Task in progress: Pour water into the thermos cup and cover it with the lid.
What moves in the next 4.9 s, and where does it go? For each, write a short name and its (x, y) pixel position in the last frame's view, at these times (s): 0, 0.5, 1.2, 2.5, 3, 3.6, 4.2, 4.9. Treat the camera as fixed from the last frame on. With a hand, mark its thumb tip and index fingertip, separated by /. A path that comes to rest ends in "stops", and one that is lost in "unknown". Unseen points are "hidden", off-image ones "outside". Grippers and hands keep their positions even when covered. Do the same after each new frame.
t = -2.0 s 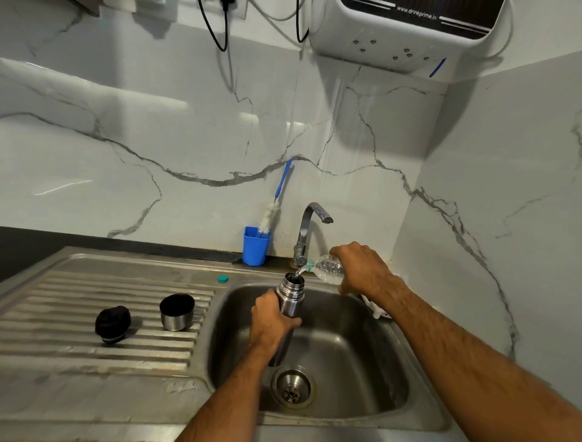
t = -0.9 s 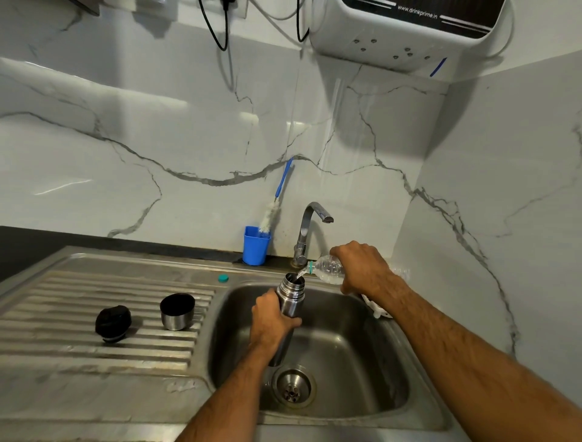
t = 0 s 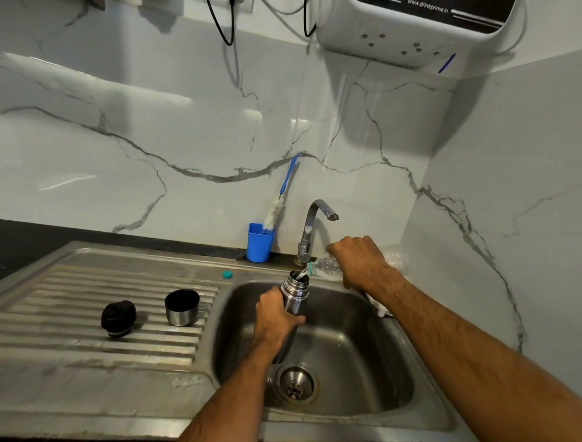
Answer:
stainless steel thermos flask: (289, 315) (290, 315) (290, 316) (281, 295) (246, 246) (170, 215) (156, 222) (146, 223)
clear plastic water bottle: (356, 264) (352, 257) (344, 250) (321, 285) (285, 253) (217, 235) (211, 244) (210, 244)
left hand: (307, 320)/(288, 293) (305, 319)/(288, 293) (306, 320)/(288, 292) (298, 299)/(282, 278) (268, 245)/(246, 227) (192, 212)/(169, 199) (177, 218)/(154, 206) (170, 218)/(145, 207)
right hand: (349, 273)/(335, 250) (337, 260)/(326, 249) (326, 264)/(318, 251) (311, 287)/(322, 258) (273, 257)/(291, 234) (207, 240)/(225, 222) (202, 248)/(218, 231) (209, 258)/(227, 242)

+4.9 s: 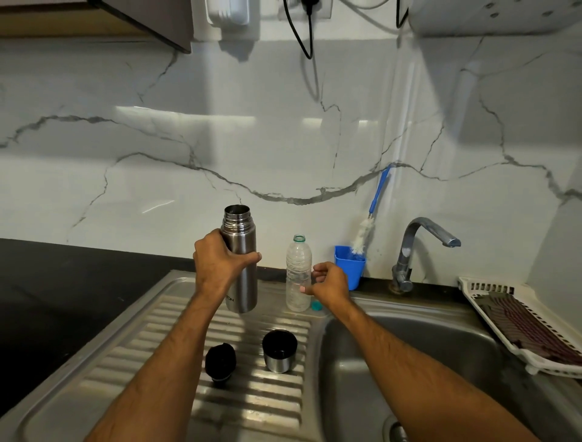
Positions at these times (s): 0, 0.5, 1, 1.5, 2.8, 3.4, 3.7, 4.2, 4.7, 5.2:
stainless steel thermos flask: (239, 260) (207, 274) (181, 289) (189, 291) (376, 333) (386, 341) (392, 344) (392, 346) (391, 352) (395, 356)
black thermos stopper: (220, 362) (220, 362) (219, 363) (232, 342) (390, 237) (401, 260) (403, 260) (400, 266) (400, 277) (401, 279)
left hand: (261, 253)/(237, 243) (232, 266)/(205, 256) (209, 281)/(177, 273) (219, 281)/(187, 271) (410, 327)/(373, 294) (422, 329)/(385, 295) (428, 331)/(392, 300) (424, 333)/(391, 305) (421, 339)/(387, 305) (423, 344)/(394, 312)
right hand: (299, 290)/(315, 271) (262, 316)/(268, 302) (215, 386)/(206, 346) (225, 361)/(216, 328) (398, 256)/(376, 210) (390, 285)/(387, 240) (404, 288)/(392, 240) (399, 292)/(394, 249) (390, 293)/(396, 255) (382, 300)/(390, 259)

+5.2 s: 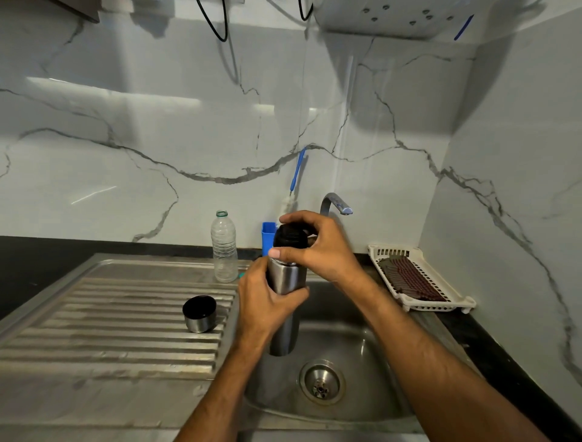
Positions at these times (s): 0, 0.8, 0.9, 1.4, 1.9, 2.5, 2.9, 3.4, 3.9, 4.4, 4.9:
stainless steel thermos flask: (286, 300) (289, 304) (290, 305) (296, 309) (295, 308) (291, 305) (281, 300) (225, 293) (144, 296) (135, 299) (201, 295)
black thermos stopper: (291, 238) (291, 239) (292, 239) (295, 240) (293, 239) (295, 239) (285, 236) (227, 227) (139, 227) (130, 228) (198, 229)
steel thermos cup lid: (200, 314) (200, 314) (200, 314) (200, 314) (200, 314) (200, 314) (200, 314) (200, 314) (197, 314) (206, 301) (257, 223)
left hand: (308, 288)/(286, 265) (310, 293)/(293, 263) (311, 294)/(295, 266) (315, 297)/(300, 271) (313, 297)/(300, 273) (311, 296)/(297, 271) (310, 287)/(284, 258) (252, 282)/(226, 254) (172, 277)/(140, 251) (165, 279)/(133, 254) (228, 283)/(198, 252)
right hand: (269, 253)/(282, 222) (283, 259)/(276, 229) (278, 253)/(279, 229) (273, 254)/(275, 242) (269, 254)/(273, 245) (270, 251)/(274, 244) (262, 244)/(267, 238) (260, 216)/(253, 240) (189, 334)/(215, 287) (199, 318)/(207, 283) (253, 239)/(265, 207)

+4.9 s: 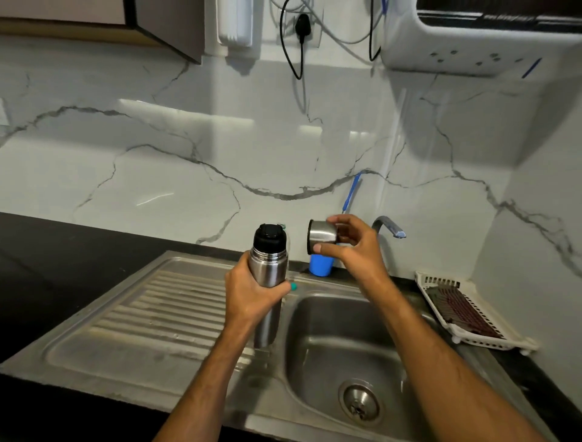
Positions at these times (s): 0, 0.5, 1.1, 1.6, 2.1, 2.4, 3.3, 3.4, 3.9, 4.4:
stainless steel thermos flask: (267, 295) (310, 302) (330, 307) (330, 309) (328, 307) stops
black thermos stopper: (270, 238) (315, 247) hidden hidden hidden hidden hidden hidden hidden hidden
steel thermos cup lid: (322, 237) (338, 226) (342, 248) (342, 248) (338, 246) (337, 244) (340, 243) (337, 242) (342, 242) (343, 241)
left hand: (291, 287)/(268, 257) (335, 294)/(314, 263) (356, 296)/(335, 265) (354, 294)/(334, 266) (353, 293)/(331, 263) (353, 288)/(332, 263) (353, 289)/(331, 261) (353, 289)/(331, 260) (354, 288)/(332, 257) (355, 288)/(335, 258)
right hand: (316, 251)/(329, 224) (336, 238)/(338, 199) (331, 260)/(338, 229) (324, 262)/(340, 228) (318, 258)/(345, 229) (312, 257)/(345, 228) (325, 255)/(339, 223) (332, 257)/(339, 223) (318, 250)/(338, 218) (326, 250)/(336, 220)

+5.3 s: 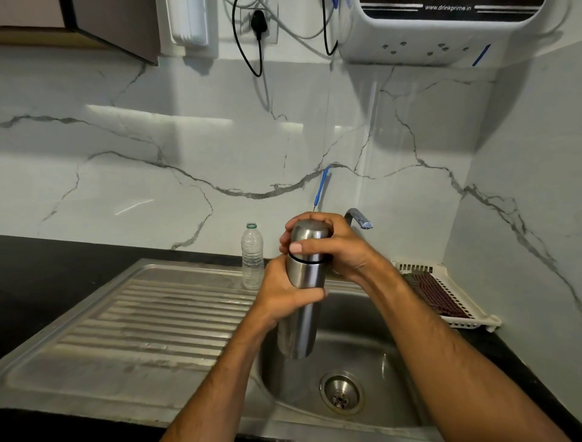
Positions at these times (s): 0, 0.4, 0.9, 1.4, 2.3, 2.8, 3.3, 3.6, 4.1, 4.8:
stainless steel thermos flask: (302, 304) (295, 303) (252, 289) (211, 273) (213, 251) stops
steel thermos cup lid: (310, 240) (301, 238) (256, 231) (212, 217) (212, 212) stops
small teal bottle cap: hidden hidden hidden hidden hidden hidden hidden (266, 283) (266, 283) (258, 246)
left hand: (325, 290)/(313, 265) (321, 290)/(304, 264) (279, 273)/(259, 246) (234, 258)/(209, 233) (219, 245)/(207, 233) (218, 246)/(205, 234) (215, 246)/(200, 234) (212, 259)/(197, 245) (256, 269)/(241, 252) (260, 263)/(246, 244)
right hand: (290, 252)/(287, 234) (277, 245)/(284, 231) (270, 241)/(272, 229) (205, 285)/(215, 256) (207, 251)/(218, 239) (200, 254)/(215, 242) (209, 250)/(219, 245) (220, 259)/(226, 252) (275, 269)/(272, 264) (266, 286)/(267, 280)

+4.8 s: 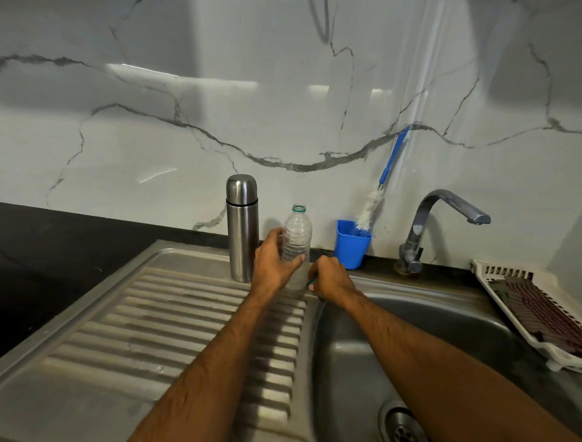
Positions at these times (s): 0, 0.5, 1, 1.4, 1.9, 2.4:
small teal bottle cap: (306, 238) (300, 200) (293, 209) (293, 210) (295, 209) (298, 207)
left hand: (306, 258)/(288, 233) (305, 260)/(287, 237) (303, 259)/(286, 234) (305, 259)/(288, 237) (304, 265)/(285, 237) (295, 273)/(281, 252)
right hand: (310, 287)/(311, 279) (303, 206)/(302, 194) (297, 210)/(290, 200) (287, 208)/(308, 210) (291, 209)/(309, 207) (298, 278)/(304, 259)

